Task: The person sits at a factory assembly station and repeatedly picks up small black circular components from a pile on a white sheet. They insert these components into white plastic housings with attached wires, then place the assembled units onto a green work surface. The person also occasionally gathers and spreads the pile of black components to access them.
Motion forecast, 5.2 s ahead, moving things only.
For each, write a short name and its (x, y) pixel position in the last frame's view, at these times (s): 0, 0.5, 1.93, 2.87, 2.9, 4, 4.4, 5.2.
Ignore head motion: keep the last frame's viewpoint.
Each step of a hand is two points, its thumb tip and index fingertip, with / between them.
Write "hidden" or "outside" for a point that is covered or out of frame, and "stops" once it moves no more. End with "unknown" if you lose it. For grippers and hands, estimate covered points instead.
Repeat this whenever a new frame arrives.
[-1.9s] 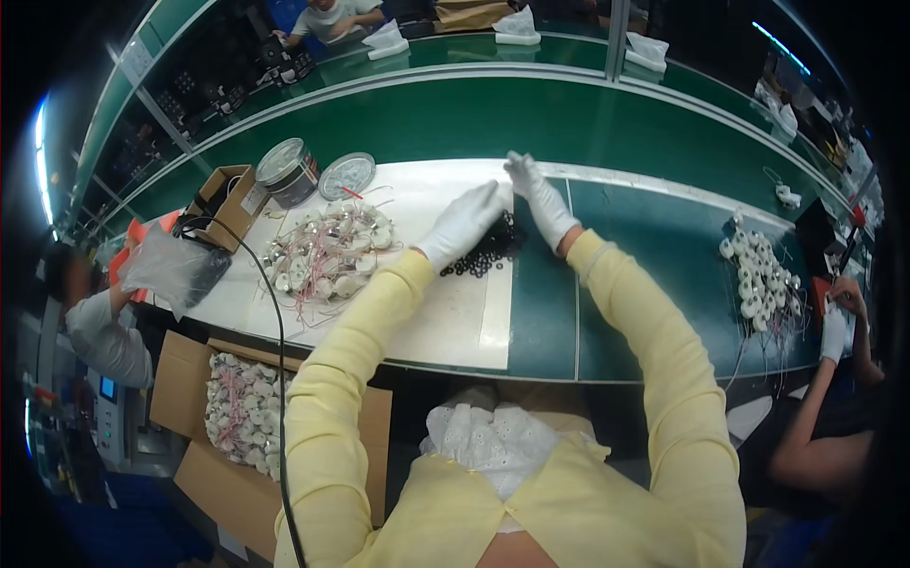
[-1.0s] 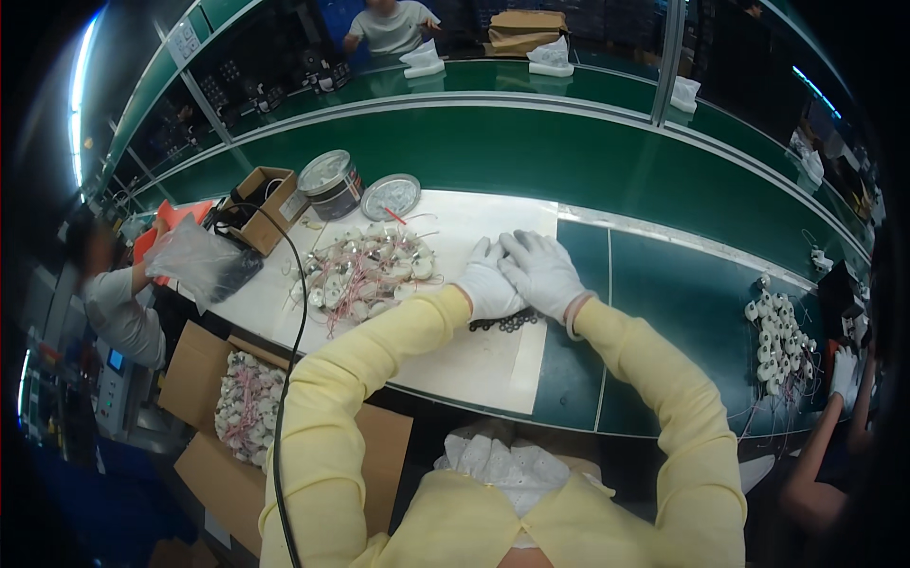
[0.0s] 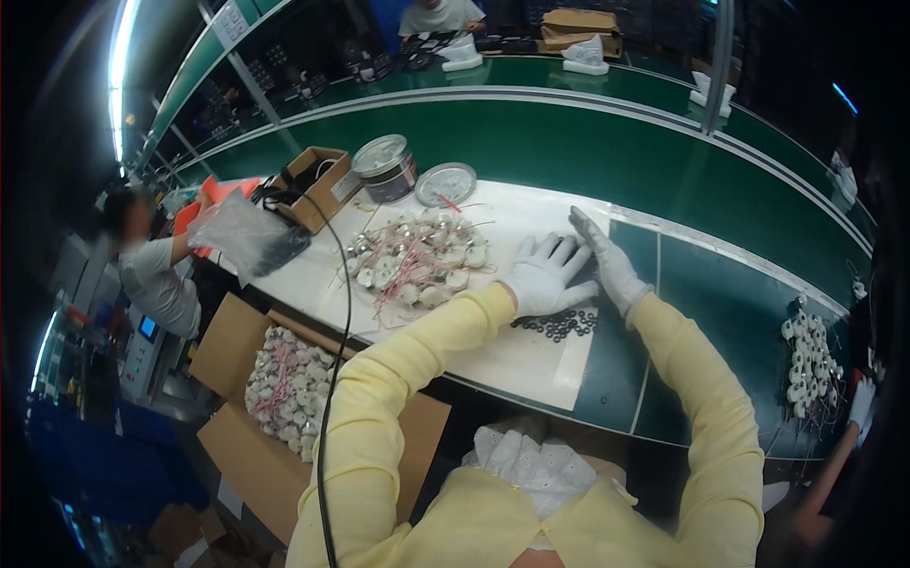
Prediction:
pile of black ring washers: (563, 312) (562, 313) (557, 312) (556, 314) (558, 316) (570, 281) (554, 296) (544, 313)
left hand: (590, 292)/(584, 249) (589, 277)/(588, 247) (584, 285)/(586, 250) (570, 298)/(572, 255) (571, 296)/(573, 253) (580, 300)/(579, 257) (569, 259)/(569, 228) (566, 274)/(568, 238)
right hand: (590, 225)/(570, 209) (577, 210)/(558, 202) (569, 247)/(561, 227) (556, 289)/(568, 245) (554, 287)/(569, 242) (567, 325)/(576, 268) (552, 367)/(559, 310) (541, 290)/(559, 237)

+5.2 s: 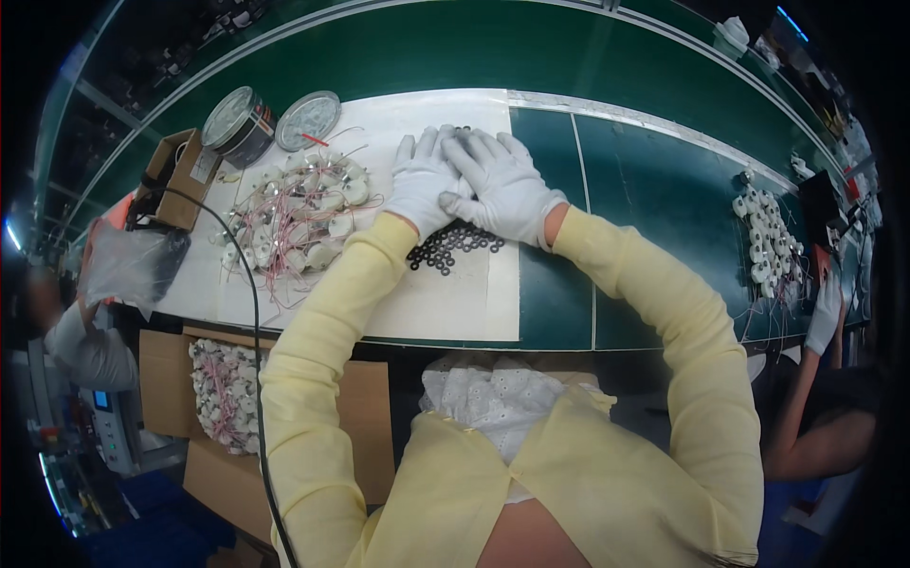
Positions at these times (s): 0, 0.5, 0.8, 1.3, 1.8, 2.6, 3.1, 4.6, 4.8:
pile of black ring washers: (455, 227) (465, 201) (466, 213) (474, 219) (472, 218) (468, 221) (476, 222) (450, 215) (462, 220)
left hand: (470, 177)/(463, 136) (446, 145)/(453, 122) (472, 163)/(466, 129) (504, 162)/(494, 128) (502, 148)/(497, 116) (495, 158)/(491, 125) (509, 179)/(506, 142) (448, 158)/(460, 136) (473, 178)/(486, 151)
right hand: (443, 205)/(451, 138) (501, 87)/(473, 87) (440, 152)/(445, 114) (506, 83)/(467, 88) (538, 74)/(486, 77) (542, 67)/(489, 73) (541, 65)/(489, 75) (534, 67)/(481, 74) (531, 68)/(480, 75)

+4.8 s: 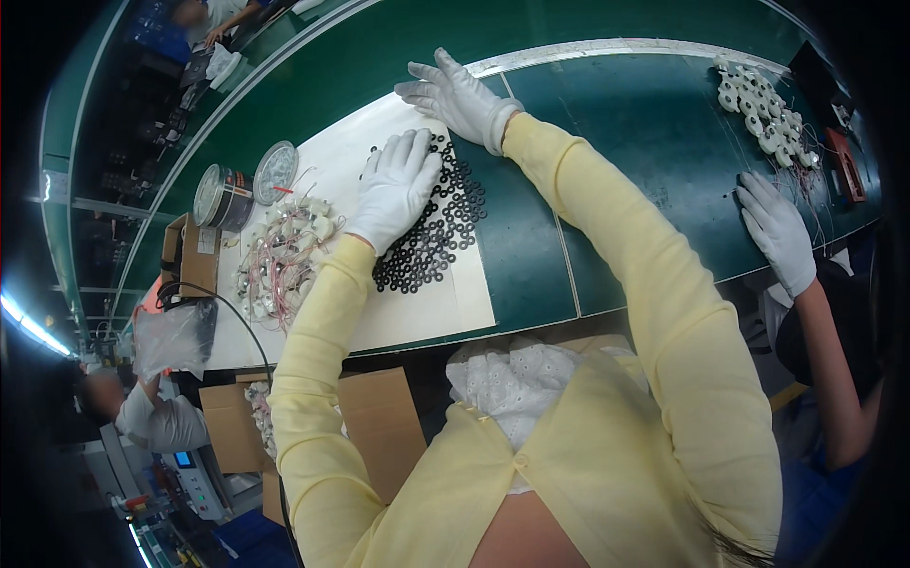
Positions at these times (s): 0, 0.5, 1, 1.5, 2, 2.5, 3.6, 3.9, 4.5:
pile of black ring washers: (434, 216) (439, 211) (441, 205) (444, 209) (439, 209) (440, 204) (432, 194) (422, 204) (391, 217)
left hand: (431, 173)/(433, 143) (429, 183)/(430, 144) (423, 209)/(421, 182) (430, 210)/(432, 183) (413, 209)/(403, 172) (429, 232)/(417, 194) (461, 227)/(455, 187) (433, 284)/(405, 237) (442, 222)/(413, 181)
right hand: (438, 47)/(405, 72) (446, 44)/(411, 69) (443, 42)/(409, 66) (443, 45)/(409, 68) (441, 44)/(408, 67) (443, 44)/(410, 67) (442, 43)/(413, 65) (430, 49)/(402, 73) (412, 90)/(397, 111)

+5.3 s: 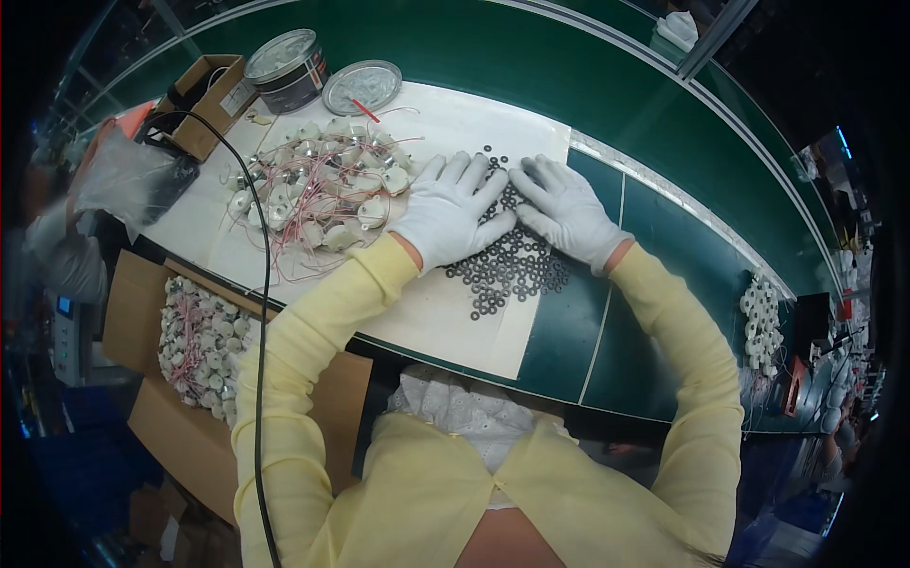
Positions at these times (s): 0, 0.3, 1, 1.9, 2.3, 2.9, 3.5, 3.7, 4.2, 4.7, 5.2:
pile of black ring washers: (505, 244) (512, 245) (501, 254) (485, 244) (492, 246) (492, 246) (492, 246) (513, 240) (517, 236) (512, 239) (510, 240)
white motor housing with wires: hidden hidden hidden hidden (382, 139) (495, 207) (640, 322) (641, 327) (645, 323) (657, 393) (647, 345)
left hand: (505, 216)/(497, 173) (510, 209)/(502, 163) (511, 211)/(501, 162) (433, 189)/(431, 147) (380, 194)/(377, 161) (378, 178)/(376, 164) (468, 294)/(458, 240) (485, 285)/(473, 231) (494, 299)/(489, 244) (514, 338)/(521, 294) (514, 346)/(520, 298)
right hand: (519, 211)/(515, 169) (529, 198)/(526, 158) (522, 208)/(519, 168) (529, 211)/(537, 160) (382, 154)/(400, 149) (448, 20)/outside (643, 328)/(632, 282) (647, 328)/(635, 297) (639, 325)/(639, 301) (660, 397)/(647, 388) (637, 345)/(641, 326)

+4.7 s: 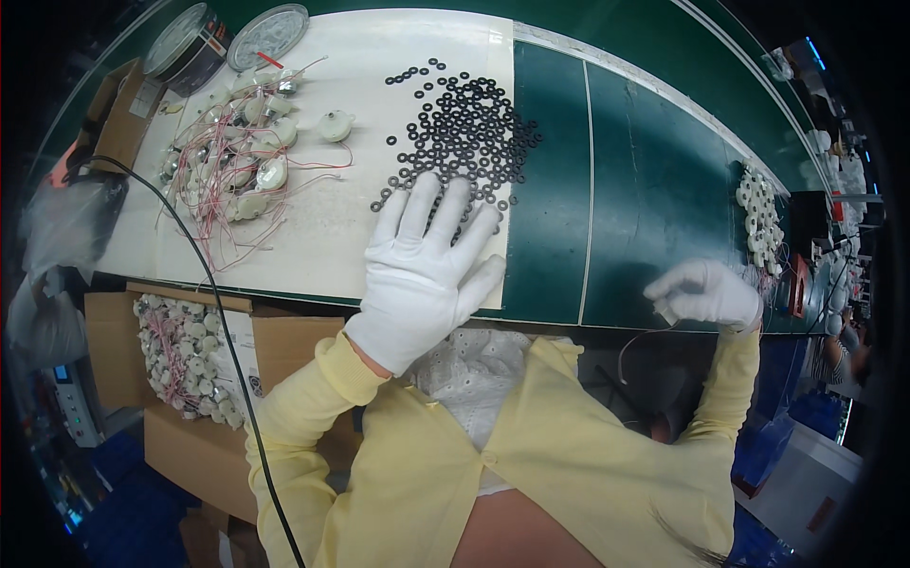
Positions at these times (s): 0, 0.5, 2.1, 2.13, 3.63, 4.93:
white motor housing with wires: (668, 307) (647, 247) (555, 227) (557, 233) (663, 147) (663, 147)
white motor housing with wires: (334, 126) (334, 126) (358, 239) (359, 239) (334, 290) (605, 162)
left hand: (488, 262)/(486, 210) (491, 272)/(486, 215) (373, 211)/(340, 178) (373, 213)/(339, 179) (333, 280)/(294, 233) (331, 58)/(319, 63)
right hand: (669, 307)/(652, 297) (633, 248)/(634, 227) (536, 230)/(540, 209) (537, 235)/(542, 215) (509, 266)/(476, 227) (624, 148)/(581, 145)

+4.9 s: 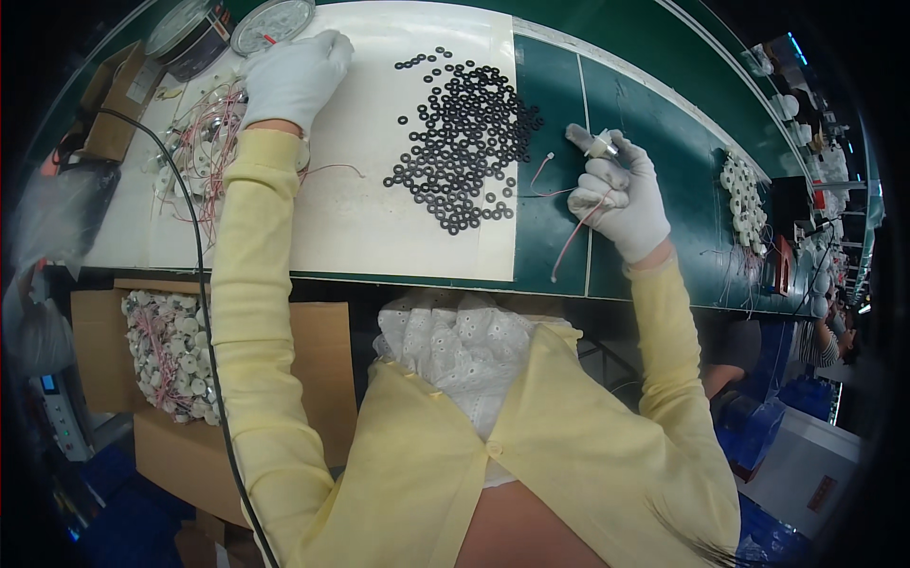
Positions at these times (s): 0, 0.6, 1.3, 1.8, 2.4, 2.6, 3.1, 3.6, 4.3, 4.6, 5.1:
pile of black ring washers: (462, 142) (462, 142) (461, 161) (459, 174) (444, 145) (446, 145) (453, 161) stops
white motor housing with wires: (600, 146) (698, 167) (722, 224) (707, 231) (607, 197) (605, 199) (589, 231) (581, 221) (611, 289) (578, 218) (552, 220)
white motor housing with wires: hidden hidden hidden hidden hidden hidden hidden hidden hidden (305, 90) (305, 120)
left hand: (339, 44)/(324, 50) (451, 48)/(447, 20) (498, 124)/(512, 97) (531, 156)/(547, 128) (544, 225)/(553, 171) (529, 227)/(533, 173) (344, 105)/(337, 90) (325, 94)/(324, 77) (307, 98)/(294, 78) (320, 96)/(308, 80) (345, 150)/(338, 125)
right hand: (618, 132)/(578, 129) (709, 156)/(675, 147) (746, 218)/(705, 191) (730, 210)/(672, 180) (600, 200)/(597, 177) (594, 200)/(594, 175) (575, 218)/(581, 182) (581, 226)/(567, 196) (611, 301)/(596, 277) (573, 227)/(567, 203) (550, 217)/(544, 199)

